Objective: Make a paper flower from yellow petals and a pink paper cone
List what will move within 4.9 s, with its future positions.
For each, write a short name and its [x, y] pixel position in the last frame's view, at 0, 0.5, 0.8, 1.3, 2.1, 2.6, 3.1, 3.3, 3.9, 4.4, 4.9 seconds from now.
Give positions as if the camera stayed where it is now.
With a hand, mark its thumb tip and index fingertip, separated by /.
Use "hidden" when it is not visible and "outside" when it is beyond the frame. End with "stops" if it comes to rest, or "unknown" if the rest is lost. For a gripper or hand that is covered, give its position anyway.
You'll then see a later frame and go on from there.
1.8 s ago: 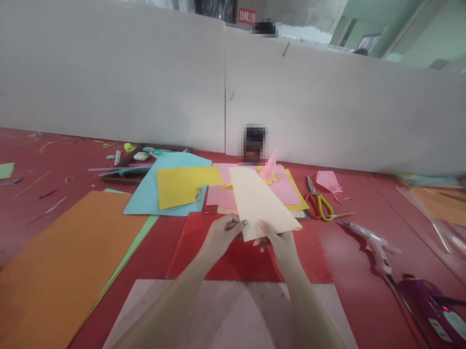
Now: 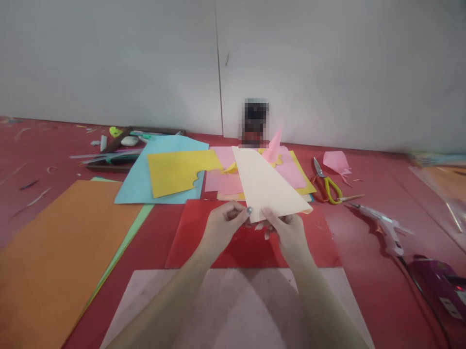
cream paper sheet: [265, 188] [264, 188] [264, 187] [264, 186] [264, 186] [265, 186] [264, 186] [263, 186] [269, 180] [272, 167] [270, 169]
left hand: [249, 210]/[247, 218] [249, 210]/[246, 219] [249, 210]/[247, 220] [248, 210]/[247, 218] [250, 210]/[249, 214] [250, 210]/[248, 215] [250, 211]/[249, 215] [251, 211]/[247, 218] [254, 213]/[249, 221] [247, 209]/[238, 217] [240, 208]/[234, 214]
right hand: [264, 209]/[261, 212] [264, 209]/[261, 211] [263, 210]/[261, 211] [264, 209]/[260, 211] [264, 209]/[261, 211] [264, 210]/[261, 211] [264, 209]/[260, 211] [262, 209]/[259, 212] [278, 203]/[276, 214] [290, 202]/[290, 209] [288, 211]/[281, 210]

